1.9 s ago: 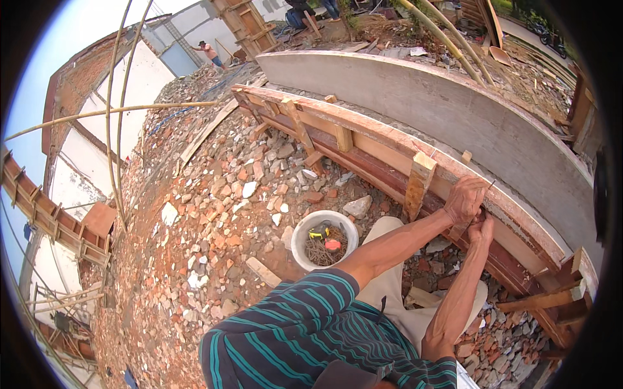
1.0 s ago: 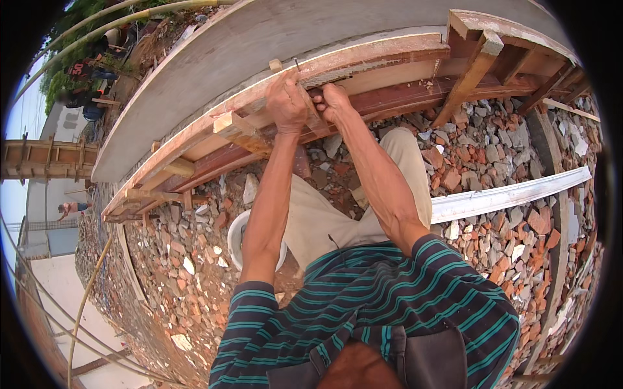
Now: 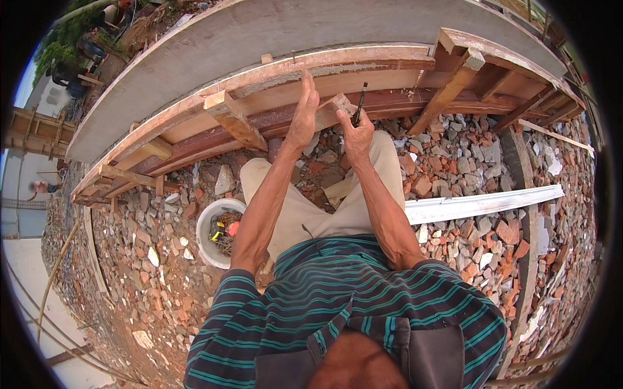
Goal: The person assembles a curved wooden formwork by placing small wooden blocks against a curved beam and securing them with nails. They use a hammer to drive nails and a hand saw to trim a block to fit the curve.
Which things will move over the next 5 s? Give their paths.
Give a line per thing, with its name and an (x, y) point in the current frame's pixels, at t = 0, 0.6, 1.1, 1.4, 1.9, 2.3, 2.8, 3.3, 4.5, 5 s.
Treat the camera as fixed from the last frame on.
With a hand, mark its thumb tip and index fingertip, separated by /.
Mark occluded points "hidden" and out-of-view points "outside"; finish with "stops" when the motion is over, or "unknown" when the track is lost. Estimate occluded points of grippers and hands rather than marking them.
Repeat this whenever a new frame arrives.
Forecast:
short wooden block: (331, 112) (310, 121) (202, 197) (212, 229) (236, 85) (277, 28) (288, 29) (305, 40) (307, 48) (286, 45)
dark pencil: (360, 104) (347, 105) hidden hidden hidden hidden hidden hidden hidden hidden
orange-handled hand saw: hidden hidden (267, 303) (267, 303) hidden hidden hidden hidden (407, 277) (421, 291)
left hand: (317, 94)/(308, 75) (308, 138)/(293, 114) (207, 209)/(192, 204) (203, 228)/(206, 224) (217, 85)/(215, 82) (282, 13)/(284, 23) (294, 18)/(299, 37) (307, 24)/(306, 41) (314, 34)/(309, 51) (290, 51)/(273, 42)
right hand: (340, 115)/(344, 109) (348, 110)/(331, 102) (232, 223)/(233, 216) (336, 161)/(334, 156) (398, 245)/(399, 247) (326, 324)/(324, 327) (364, 311)/(357, 313) (353, 289)/(351, 295) (379, 299)/(385, 302) (415, 287)/(414, 290)

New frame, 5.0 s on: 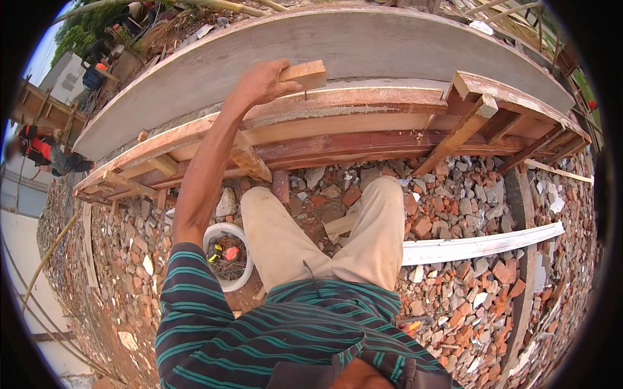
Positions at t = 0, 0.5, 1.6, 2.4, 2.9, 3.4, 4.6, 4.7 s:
short wooden block: (297, 78) (279, 94) (230, 98) (251, 102) (237, 120) (243, 126) stops
orange-handled hand saw: (413, 327) (456, 162) (331, 163) (303, 158) (281, 174) (291, 165) (287, 147) (305, 183)
left hand: (300, 85)/(284, 73) (281, 92)/(268, 86) (232, 99)/(230, 92) (245, 90)/(239, 98) (247, 104)/(244, 115) (256, 111)/(252, 120) stops
right hand: (407, 324)/(405, 326) (446, 244)/(437, 222) (344, 234)/(349, 208) (295, 201)/(304, 181) (238, 152)/(267, 138) (251, 125)/(268, 109) (256, 125)/(270, 116) (258, 132)/(272, 119)

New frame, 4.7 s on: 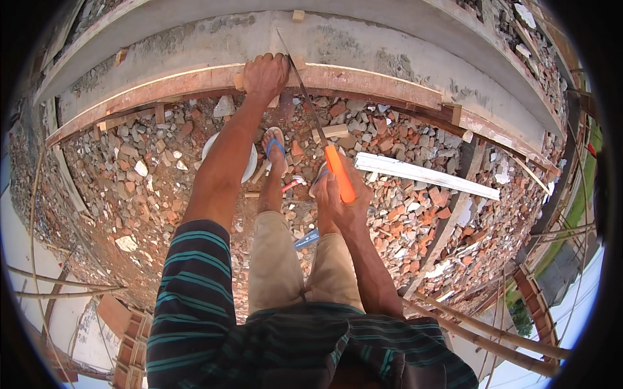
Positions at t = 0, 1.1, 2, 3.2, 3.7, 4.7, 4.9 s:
orange-handled hand saw: (323, 139) (320, 128) (307, 100) (335, 166) (326, 138) (308, 74) (338, 173)
right hand: (327, 162)/(332, 142) (330, 167)/(336, 146) (318, 145)/(323, 125) (344, 198)/(348, 176) (331, 167)/(338, 147) (315, 112)/(321, 96) (344, 197)/(350, 175)

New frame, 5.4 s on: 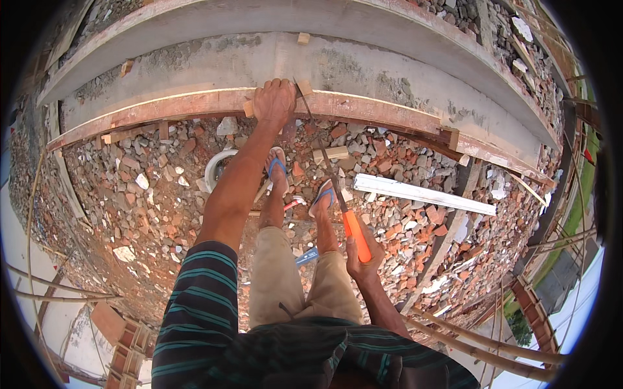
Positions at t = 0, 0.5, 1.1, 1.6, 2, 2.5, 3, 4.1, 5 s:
orange-handled hand saw: (340, 194) (336, 168) (311, 106) (321, 141) (311, 113) (328, 153) (341, 199) (314, 110) (313, 102)
right hand: (344, 216)/(348, 198) (346, 193)/(348, 174) (321, 149)/(324, 134) (328, 171)/(333, 156) (320, 147)/(325, 130) (338, 184)/(341, 165) (347, 218)/(349, 200) (321, 150)/(325, 137) (322, 143)/(324, 130)

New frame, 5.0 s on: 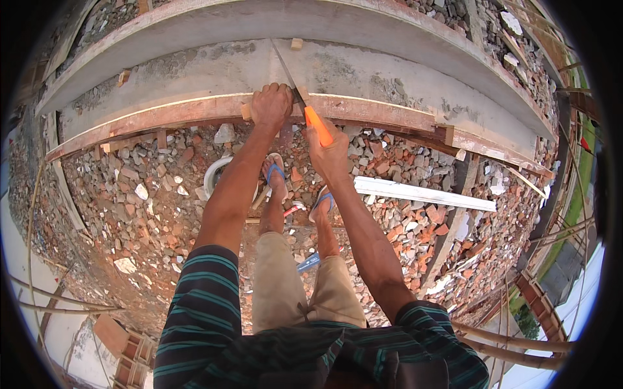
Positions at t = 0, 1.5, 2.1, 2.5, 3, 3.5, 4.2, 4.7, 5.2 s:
orange-handled hand saw: (304, 105) (313, 146) (302, 141) (322, 176) (310, 152) (300, 118) (329, 197) (334, 202) (328, 181)
left hand: (287, 92)/(281, 94) (289, 96)/(283, 98) (273, 90)/(269, 96) stops
right hand: (316, 144)/(317, 131) (322, 169)/(325, 152) (307, 171)/(313, 152) (331, 201)/(334, 180) (319, 176)/(321, 160) (313, 156)/(316, 143) (336, 213)/(337, 193) (343, 225)/(347, 204) (336, 209)/(338, 190)

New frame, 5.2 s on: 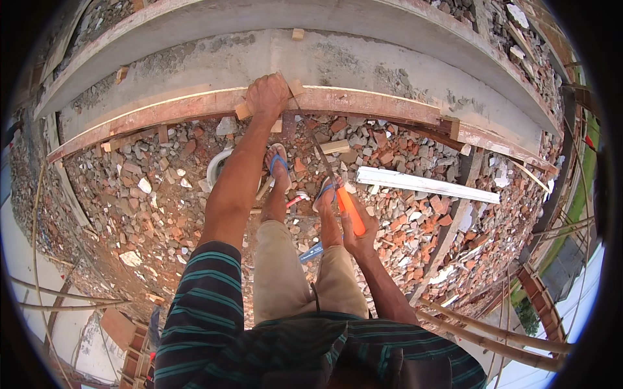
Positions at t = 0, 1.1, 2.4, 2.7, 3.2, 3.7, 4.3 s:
orange-handled hand saw: (333, 177) (306, 120) (303, 115) (316, 144) (313, 125) (318, 151) (331, 182)
right hand: (340, 206)/(343, 187) (318, 152)/(321, 136) (312, 148)/(314, 132) (328, 179)/(330, 160) (319, 157)/(322, 140) (326, 180)/(330, 162) (333, 200)/(336, 182)

